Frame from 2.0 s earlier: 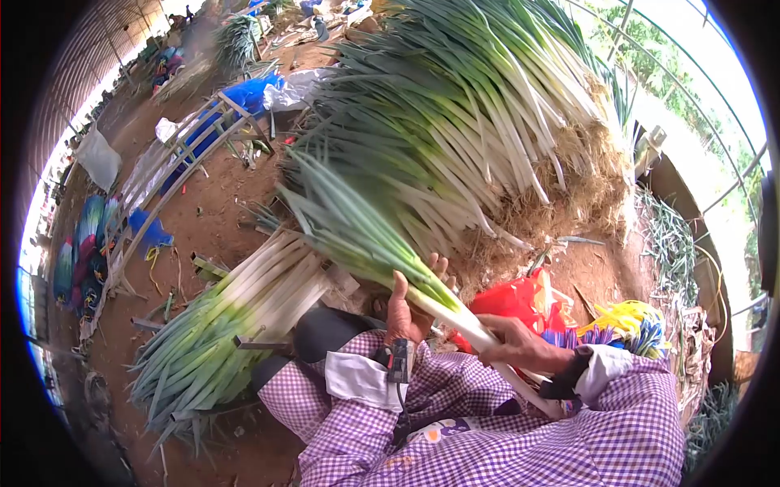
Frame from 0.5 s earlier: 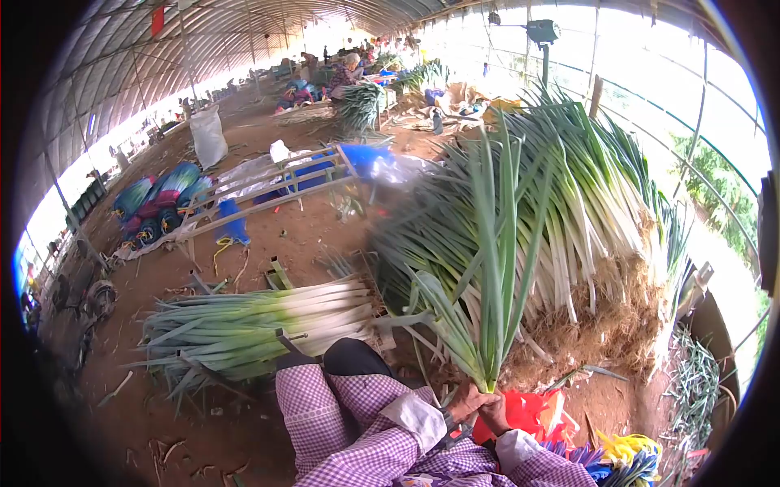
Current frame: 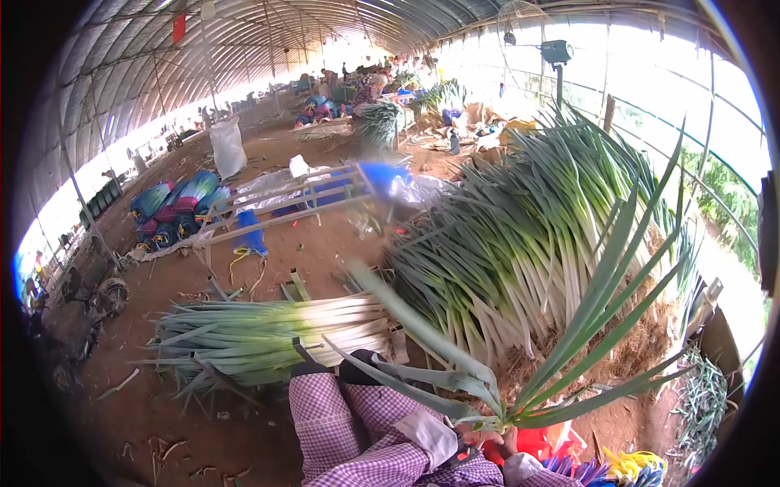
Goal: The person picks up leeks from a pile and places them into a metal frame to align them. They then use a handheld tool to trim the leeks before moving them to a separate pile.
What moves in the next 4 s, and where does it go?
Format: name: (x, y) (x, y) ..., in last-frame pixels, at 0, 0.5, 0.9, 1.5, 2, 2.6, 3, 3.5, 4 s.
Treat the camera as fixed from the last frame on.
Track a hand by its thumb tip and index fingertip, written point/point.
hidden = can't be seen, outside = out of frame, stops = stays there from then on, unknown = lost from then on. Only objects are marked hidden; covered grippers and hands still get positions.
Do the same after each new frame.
bunch of leeks: (509, 412) (497, 377) (462, 326) (463, 328) (472, 308) (366, 215) (254, 258) (279, 324) (268, 331)
left hand: (508, 432)/(507, 417) (515, 406)/(511, 390) (489, 341)/(481, 329) (489, 340)/(480, 337) (462, 302)/(479, 295) (254, 192)/(289, 174) (149, 238)/(158, 233) (197, 307)/(198, 315) (235, 316)/(224, 295)
right hand: (497, 425)/(494, 422) (483, 415)/(487, 407) (489, 425)/(500, 398) (510, 435)/(526, 419) (537, 414)/(553, 393) (482, 296)/(487, 271) (331, 280)/(330, 267) (351, 324)/(345, 314) (351, 324)/(342, 310)

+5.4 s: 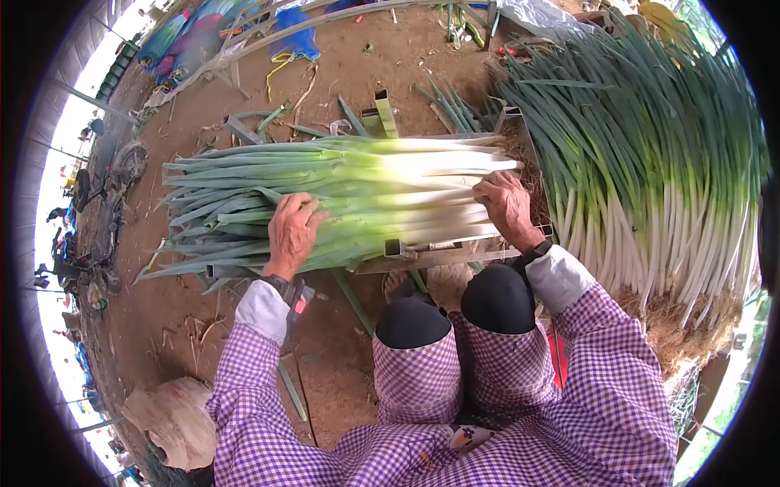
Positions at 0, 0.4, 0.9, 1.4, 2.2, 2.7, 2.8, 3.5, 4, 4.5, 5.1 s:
left hand: (322, 215)/(316, 203) (325, 210)/(316, 191) (322, 204)/(328, 154) (326, 201)/(324, 163) (329, 202)/(326, 162) (329, 203)/(328, 165) (329, 203)/(328, 165) (331, 204)/(331, 171) (341, 217)/(336, 206) (339, 205)/(333, 179) (340, 232)/(341, 213)
right hand: (479, 197)/(478, 190) (449, 182)/(450, 161) (450, 187)/(446, 177) (448, 193)/(449, 182) (449, 187)/(450, 165) (454, 184)/(454, 168) (456, 184)/(458, 170) (462, 197)/(468, 183) (467, 198)/(470, 180) stops

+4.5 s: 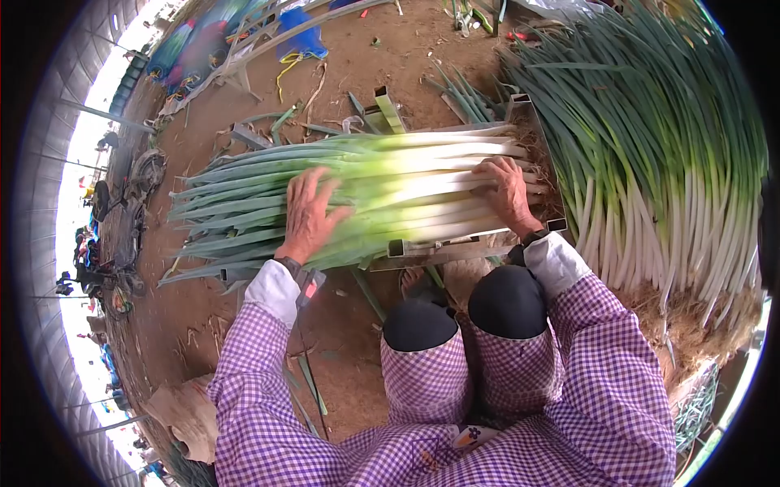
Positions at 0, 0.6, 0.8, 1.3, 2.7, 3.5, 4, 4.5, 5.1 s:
single leek: hidden hidden hidden hidden hidden hidden hidden (744, 201) (743, 220)
left hand: (344, 206)/(335, 181) (346, 233)/(346, 214) (347, 214)/(344, 201) (346, 213)/(330, 154) (337, 193)/(328, 173) stops
right hand: (477, 191)/(478, 172) (479, 192)/(478, 175) (483, 187)/(478, 172) (480, 187)/(478, 171) (477, 189)/(476, 174) (711, 267)/(717, 260) (716, 275)/(722, 267) (725, 262)/(729, 261) (721, 275)/(722, 276)

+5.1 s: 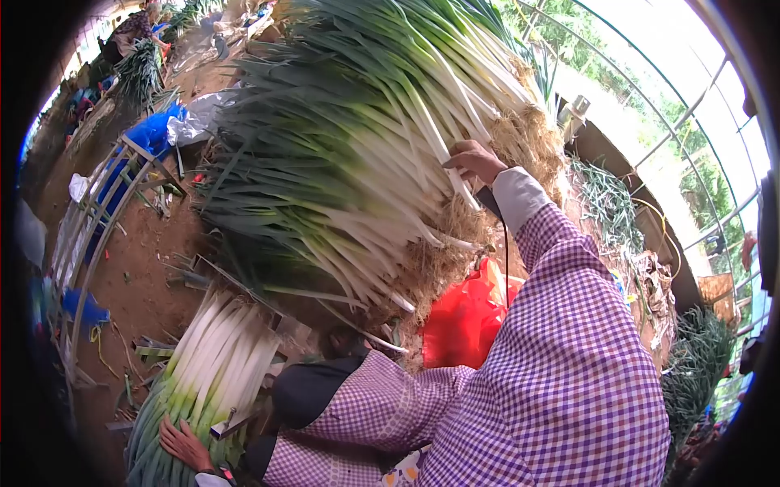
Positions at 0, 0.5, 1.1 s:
single leek: (417, 107) (414, 107) (406, 96)
right hand: (446, 164)/(451, 161) (438, 151)/(442, 145) (428, 144)/(435, 131)

